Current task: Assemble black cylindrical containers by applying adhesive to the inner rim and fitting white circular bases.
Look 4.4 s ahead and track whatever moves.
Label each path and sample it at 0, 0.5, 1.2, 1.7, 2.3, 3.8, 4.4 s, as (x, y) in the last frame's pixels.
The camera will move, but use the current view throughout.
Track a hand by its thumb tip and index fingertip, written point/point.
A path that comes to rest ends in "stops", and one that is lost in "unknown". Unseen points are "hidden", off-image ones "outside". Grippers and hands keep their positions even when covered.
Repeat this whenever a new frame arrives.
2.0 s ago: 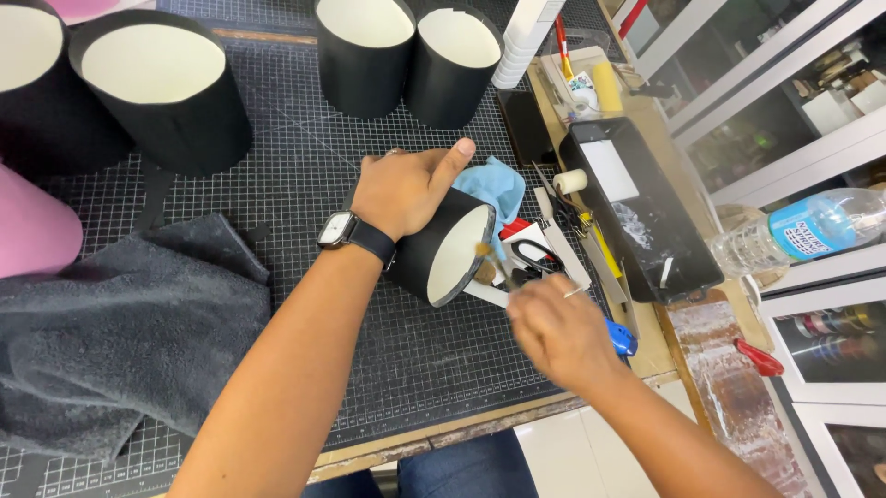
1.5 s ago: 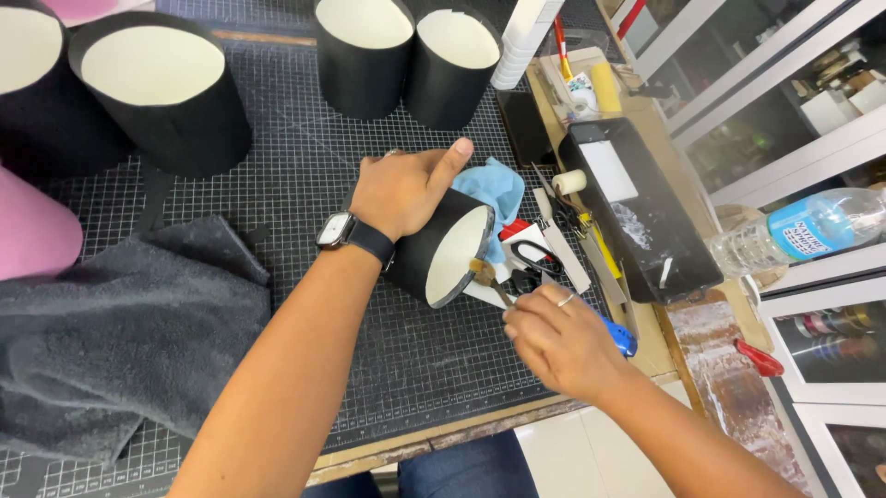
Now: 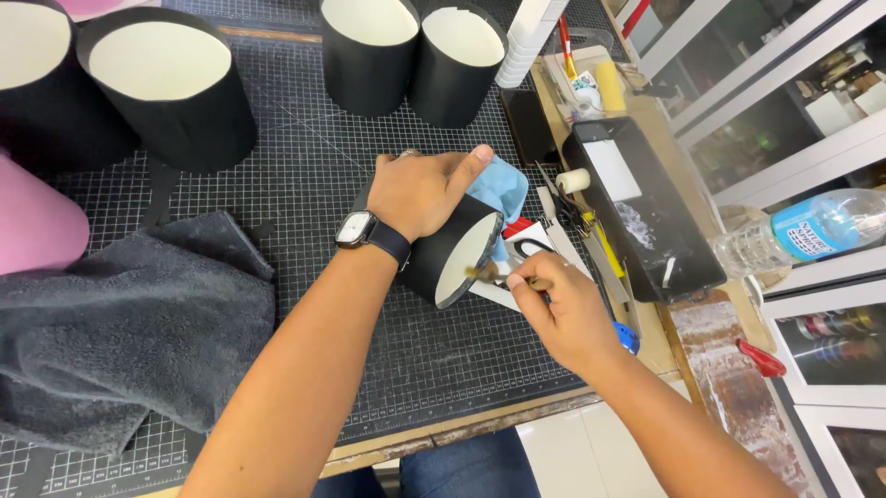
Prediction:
black cylindrical container: (451, 249) (445, 245) (447, 245) (448, 254) (455, 264) (427, 299) (435, 294)
wooden glue brush: (515, 281) (514, 254) (499, 300) (501, 307) (523, 316) (577, 266) (479, 366)
left hand: (486, 149)/(474, 165) (476, 142)/(463, 163) (478, 141)/(466, 163) (484, 156)/(476, 171) (414, 191)/(416, 157) (469, 231)/(452, 205) (479, 236)/(466, 233)
right hand: (514, 274)/(517, 282) (518, 282)/(518, 280) (514, 299)/(507, 307) (527, 299)/(519, 313) (534, 314)/(527, 318) (625, 291)/(612, 285) (486, 371)/(487, 379)

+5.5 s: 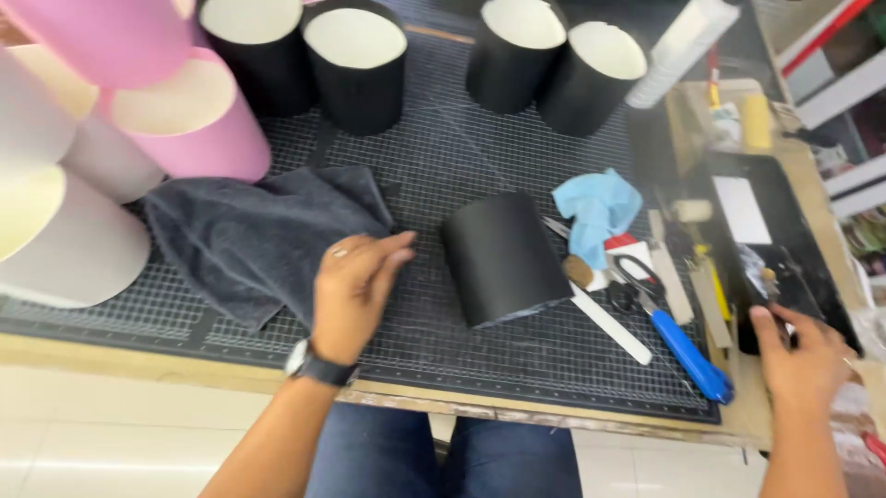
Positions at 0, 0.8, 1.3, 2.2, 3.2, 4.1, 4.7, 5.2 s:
wooden glue brush: (778, 315) hidden hidden (789, 331) stops
long black paper strip: hidden hidden (295, 410) (614, 341) (520, 370) (637, 304) (612, 303) (614, 275)
dark grey towel: (270, 238) (304, 226) (301, 238) stops
left hand: (405, 254)/(413, 242) (286, 272)/(287, 242) (280, 388)/(295, 347) (408, 358)/(423, 340) (507, 385)/(506, 353) (506, 267)/(519, 236) (518, 269)/(524, 252) (520, 273)/(524, 252)
right hand: (760, 314)/(776, 307) (321, 394)/(311, 349) (320, 416)/(299, 379) (805, 334)/(825, 326) (518, 382)/(519, 378) (569, 329)/(569, 326) (505, 332)/(514, 342) (504, 324)/(512, 339)

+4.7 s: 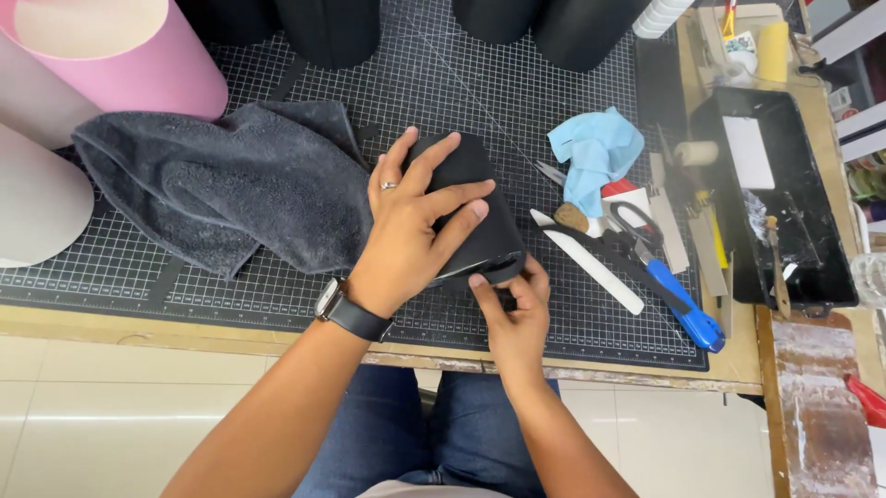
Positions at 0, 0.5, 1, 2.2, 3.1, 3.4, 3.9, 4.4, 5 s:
long black paper strip: (588, 242) (590, 211) (576, 228) (574, 240) (556, 254) (557, 254) (561, 253) (569, 248) (553, 254)
left hand: (483, 209)/(490, 190) (486, 214)/(490, 189) (487, 214)/(492, 190) (494, 213)/(496, 190) (483, 239)/(497, 199) (450, 285)/(426, 209) (454, 277)/(387, 213) stops
right hand: (475, 280)/(485, 290) (475, 272)/(483, 287) (472, 272)/(484, 283) (470, 273)/(485, 279) (470, 276)/(482, 280) (471, 277)/(478, 277) (471, 274)/(482, 278) (489, 268)/(495, 274) (492, 264)/(500, 275)

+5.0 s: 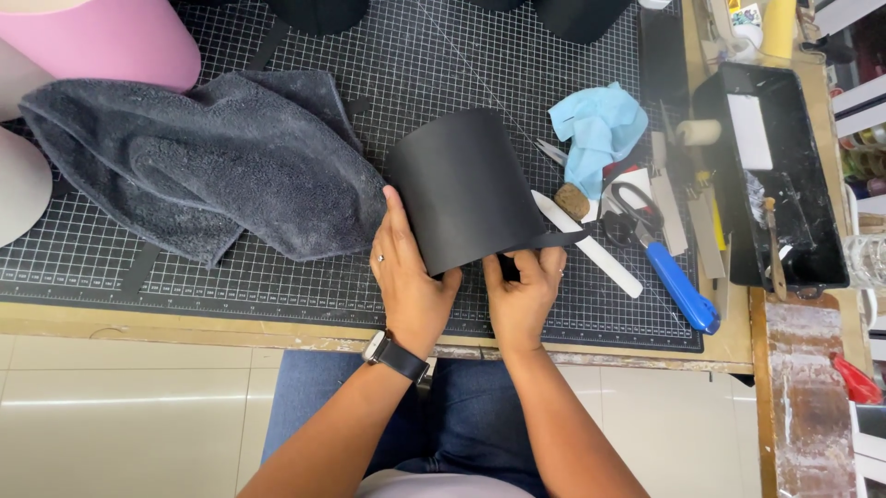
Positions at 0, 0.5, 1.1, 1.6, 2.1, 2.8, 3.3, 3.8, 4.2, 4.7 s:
long black paper strip: (556, 239) (559, 240) (565, 233) (572, 229) (593, 259) (455, 193) (422, 167) (420, 145) (439, 249) (431, 257)
left hand: (450, 267)/(384, 192) (451, 269)/(385, 193) (452, 267)/(386, 191) (445, 262)/(385, 178) (427, 252)/(373, 159) (441, 289)/(453, 267) (441, 270)/(446, 257) (448, 264)/(448, 259) (444, 266)/(445, 267) (462, 266)/(458, 267)
right hand: (492, 250)/(501, 261) (489, 253)/(502, 258) (493, 248)/(510, 235) (505, 261)/(530, 248) (593, 251)/(618, 188) (481, 210)/(452, 185) (453, 189)/(436, 186) (456, 185)/(442, 193) (452, 189)/(432, 190) (446, 214)/(432, 190)

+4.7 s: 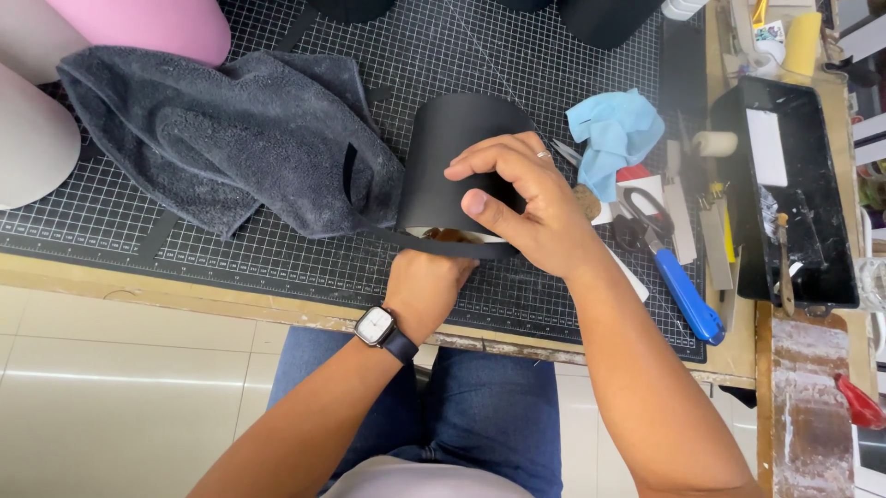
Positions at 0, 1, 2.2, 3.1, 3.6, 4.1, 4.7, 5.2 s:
black cylindrical container: (464, 166) (472, 173) (495, 176) (503, 178) (509, 177) (518, 179) stops
long black paper strip: (440, 246) (445, 243) (451, 242) (457, 243) (468, 246) (475, 246) stops
left hand: (470, 256)/(466, 258) (495, 250)/(488, 247) (520, 252)/(512, 255) (534, 253)/(527, 243) (538, 256)/(526, 250) (544, 257)/(528, 256) (543, 258)/(529, 251) (543, 259)/(535, 251)
right hand: (462, 195)/(449, 172) (487, 172)/(479, 172) (515, 172)/(543, 123) (537, 174)/(561, 130) (550, 175)/(573, 132) (569, 177)/(586, 136) (580, 179)/(592, 142) (582, 181)/(593, 144)

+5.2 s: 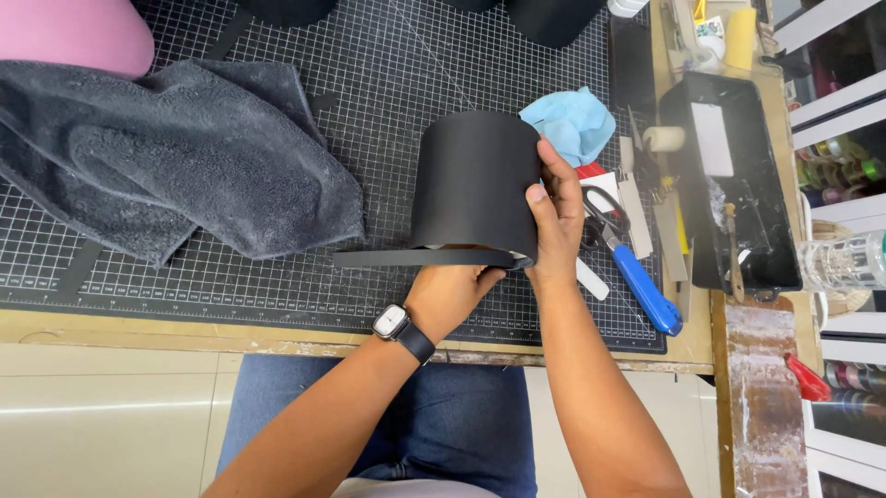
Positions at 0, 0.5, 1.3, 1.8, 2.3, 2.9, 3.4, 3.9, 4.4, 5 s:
black cylindrical container: (476, 185) (478, 186) (483, 185) (488, 185) (496, 189) (453, 193) stops
long black paper strip: (438, 256) (445, 253) (459, 253) (466, 252) (468, 258) (422, 256) (413, 256) (422, 255) (427, 254) (433, 252)
left hand: (504, 265)/(495, 257) (506, 270)/(498, 265) (517, 270)/(511, 257) (524, 272)/(519, 256) (493, 295)/(487, 267) (433, 269)/(428, 266) (447, 291)/(448, 254) (461, 294)/(464, 265) (468, 293)/(471, 262) (474, 282)/(476, 249)
right hand: (535, 186)/(545, 148) (541, 186)/(549, 148) (548, 190)/(555, 148) (554, 192)/(558, 152) (565, 204)/(565, 166) (491, 172)/(513, 124) (482, 170)/(505, 123) (487, 173)/(507, 126) (492, 175)/(511, 129) (499, 173)/(516, 128)

